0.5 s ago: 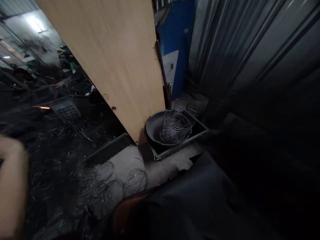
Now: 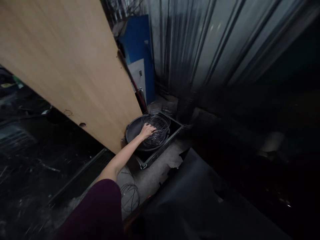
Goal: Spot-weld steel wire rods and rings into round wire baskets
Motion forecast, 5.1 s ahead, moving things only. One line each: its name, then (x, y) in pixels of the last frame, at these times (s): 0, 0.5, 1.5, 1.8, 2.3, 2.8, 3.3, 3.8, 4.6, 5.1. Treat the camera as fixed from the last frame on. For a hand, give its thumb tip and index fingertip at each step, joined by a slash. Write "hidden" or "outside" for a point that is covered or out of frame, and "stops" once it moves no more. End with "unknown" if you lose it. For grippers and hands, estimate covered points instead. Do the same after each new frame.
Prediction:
round wire basket frame: hidden (204, 133) (250, 208) (298, 232) (278, 219) (271, 216) (289, 188) (290, 175) (289, 174) (270, 174)
U-shaped steel wire: hidden hidden hidden outside outside (295, 182) (306, 168) (302, 158) (306, 158) (313, 170)
left hand: (158, 130)/(156, 130) (176, 114)/(175, 125) (234, 195)/(244, 178) (302, 215)/(310, 204) outside (250, 215)/(256, 180) (267, 181)/(275, 152) (270, 170)/(280, 143) (274, 167)/(282, 138) (230, 159)/(229, 136)

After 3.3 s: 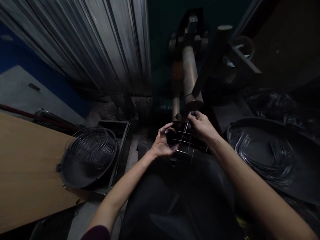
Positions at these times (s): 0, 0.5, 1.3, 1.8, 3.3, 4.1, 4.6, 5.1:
round wire basket frame: (185, 145) (182, 136) (182, 134) (178, 138) (180, 135) (173, 132) (174, 132) (198, 176)
U-shaped steel wire: (186, 124) (183, 118) (185, 116) (191, 121) hidden hidden hidden (202, 121)
U-shaped steel wire: hidden hidden hidden hidden (192, 121) (187, 120) (184, 120) (208, 123)
left hand: (178, 145)/(170, 124) (176, 137)/(169, 116) (176, 134)/(168, 112) (156, 144)/(145, 126) (170, 131)/(164, 114) (164, 130)/(156, 113) (164, 127)/(158, 110) (181, 198)/(204, 193)
right hand: (183, 111)/(188, 115) (180, 107)/(185, 110) (180, 108)/(184, 108) (249, 137)/(257, 138) (191, 107)/(192, 109) unknown

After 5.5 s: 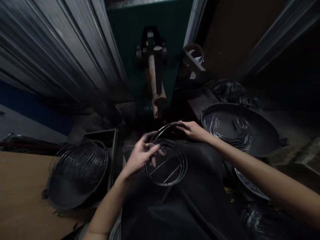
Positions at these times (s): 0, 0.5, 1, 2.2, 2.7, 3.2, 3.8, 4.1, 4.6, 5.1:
round wire basket frame: (166, 162) (173, 163) (168, 164) (169, 150) (162, 130) (160, 127) (161, 126) (159, 128) stops
U-shaped steel wire: (169, 125) (171, 131) (169, 132) (164, 123) hidden hidden hidden hidden hidden hidden
U-shaped steel wire: (170, 127) (173, 133) (174, 132) (171, 121) (167, 117) (164, 116) (160, 115) (158, 114) (161, 117) (164, 120)
left hand: (163, 146)/(162, 134) (172, 132)/(172, 139) (173, 131)/(174, 135) (161, 148)/(162, 135) (156, 134)/(153, 123) (154, 129)/(150, 119) (154, 128)/(150, 117) (153, 131)/(146, 121) (150, 128)/(141, 118) (151, 129)/(143, 119)
right hand: (177, 127)/(171, 126) (170, 127)/(159, 119) (171, 162)/(169, 157) (166, 123)/(169, 122) (159, 108)/(164, 111) (157, 106)/(162, 108) (162, 101)/(166, 106) (159, 105)/(166, 109) (155, 107)/(160, 106) (158, 100)/(164, 101)

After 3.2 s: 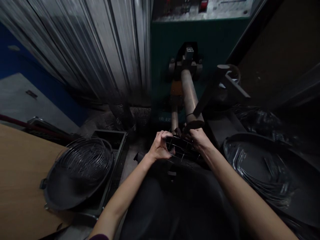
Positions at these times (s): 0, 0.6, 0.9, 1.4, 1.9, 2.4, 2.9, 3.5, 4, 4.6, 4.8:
round wire basket frame: (182, 147) (181, 146) (180, 147) (177, 146) (178, 147) (175, 152) (208, 210) outside outside outside outside
U-shaped steel wire: hidden hidden hidden hidden hidden (196, 144) (224, 198) (215, 191) (203, 191) (190, 173) (185, 168)
U-shaped steel wire: (189, 135) (183, 133) (181, 131) (186, 136) (191, 141) (198, 149) (226, 204) (215, 195) (203, 192) (190, 174) (185, 168)
left hand: (173, 147)/(172, 136) (173, 145)/(172, 132) (170, 147)/(166, 136) (166, 144)/(160, 131) (168, 145)/(163, 132) (162, 148)/(168, 137) (192, 165)/(192, 172) (203, 191)/(188, 189) (188, 190)/(186, 186) (182, 175)/(184, 170) (175, 174)/(177, 168)
right hand: (183, 122)/(186, 125) (188, 117)/(192, 123) (185, 122)/(191, 127) (179, 122)/(185, 122) (184, 115)/(190, 118) (204, 139)/(205, 146) (204, 210)/(195, 210) (243, 216)/(226, 202) (222, 215)/(217, 211) (203, 186)/(196, 174) (203, 182)/(194, 169)

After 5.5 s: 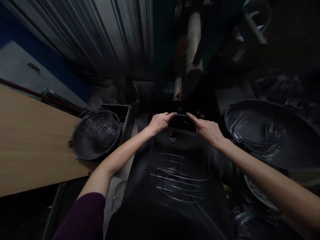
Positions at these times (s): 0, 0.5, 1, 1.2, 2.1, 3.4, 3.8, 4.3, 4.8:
round wire basket frame: (178, 178) (178, 174) (181, 167) (181, 167) (176, 163) (173, 140) (177, 125) (166, 117) (160, 115)
U-shaped steel wire: (182, 115) (180, 105) (181, 100) (181, 99) (179, 98) (208, 97) (204, 103) (190, 105) (181, 103)
U-shaped steel wire: (182, 115) (180, 106) (181, 101) (181, 100) (179, 99) (208, 98) (204, 107) (191, 110) (183, 108)
short steel rod: hidden hidden hidden hidden hidden hidden hidden (221, 133) (184, 105)
left hand: (172, 119)/(176, 114) (173, 107)/(173, 104) (172, 103)/(176, 99) (172, 102)/(175, 99) (171, 101)/(168, 102) (151, 125)/(157, 126) (157, 111)/(161, 118) (154, 110)/(159, 113) (147, 109)/(152, 110)
right hand: (196, 125)/(187, 114) (191, 109)/(187, 106) (192, 105)/(187, 100) (192, 105)/(187, 100) (188, 101)/(189, 106) (238, 128)/(224, 124) (261, 175)/(263, 182) (223, 132)/(221, 132) (185, 106)/(186, 108)

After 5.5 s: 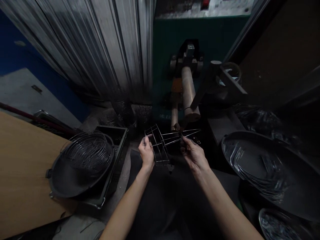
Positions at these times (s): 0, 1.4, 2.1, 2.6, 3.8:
round wire basket frame: (158, 145) (163, 159) (174, 168) (166, 156) (153, 144)
U-shaped steel wire: (180, 133) (184, 140) (192, 140) (190, 144) (179, 137)
U-shaped steel wire: (181, 139) (183, 145) (194, 145) (191, 151) (180, 144)
left hand: (147, 135)/(152, 135) (151, 166)/(152, 160) (160, 146)/(162, 151) (154, 145)/(156, 152) (142, 140)/(146, 146)
right hand: (181, 137)/(185, 138) (178, 154)/(175, 158) (196, 190)/(188, 182) (275, 233)/outside (189, 141)/(188, 142)

